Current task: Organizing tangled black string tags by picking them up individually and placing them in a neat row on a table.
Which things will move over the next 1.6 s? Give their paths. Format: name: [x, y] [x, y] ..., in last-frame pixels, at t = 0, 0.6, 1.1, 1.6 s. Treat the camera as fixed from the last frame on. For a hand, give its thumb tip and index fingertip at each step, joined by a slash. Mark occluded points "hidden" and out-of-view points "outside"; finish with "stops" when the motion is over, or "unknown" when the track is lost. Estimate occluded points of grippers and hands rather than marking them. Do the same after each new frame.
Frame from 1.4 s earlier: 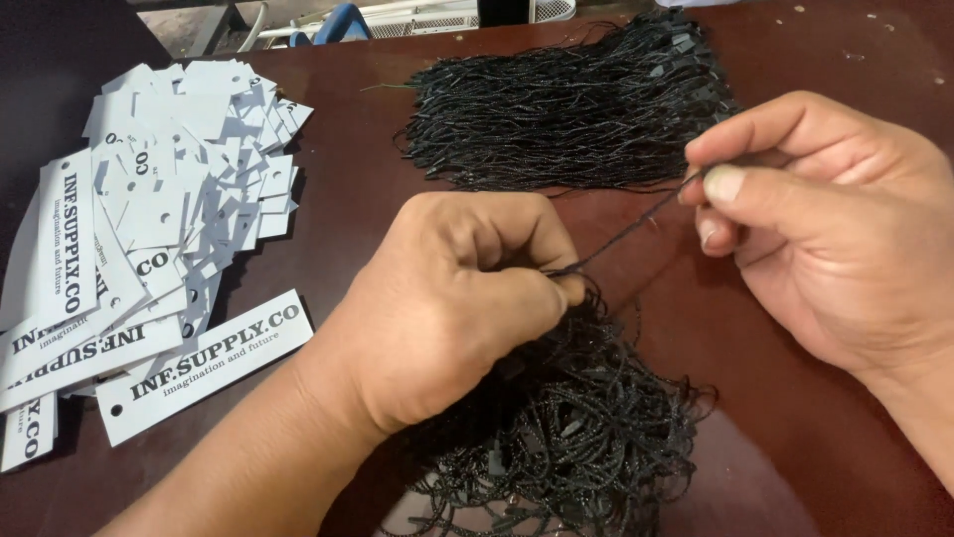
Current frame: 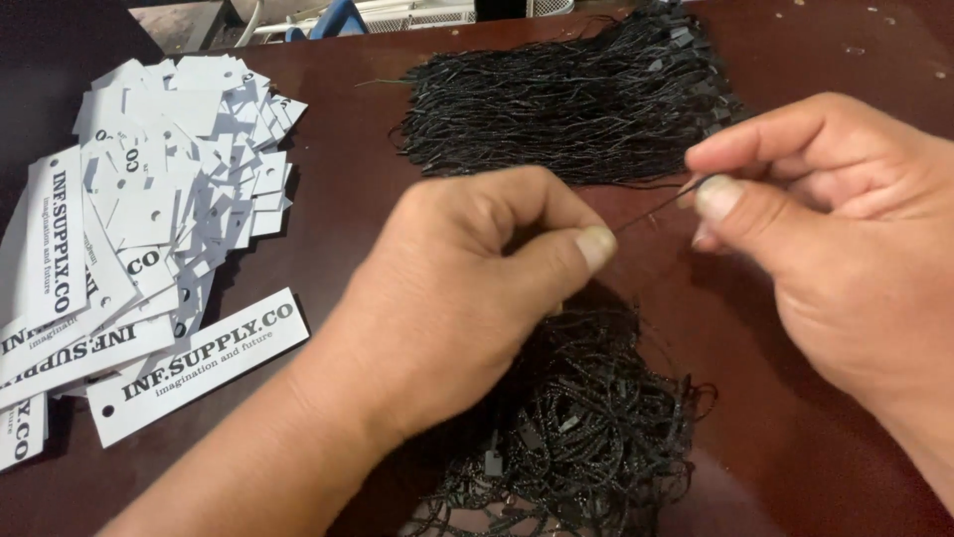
black string tag: [651, 210] [619, 211] [597, 212] [585, 205]
left hand: [600, 240]/[599, 274] [577, 299]/[550, 339] [452, 214]/[446, 252] [426, 211]/[426, 235]
right hand: [688, 181]/[700, 154] [849, 118]/[836, 111] [765, 186]/[740, 197] [740, 174]/[748, 198]

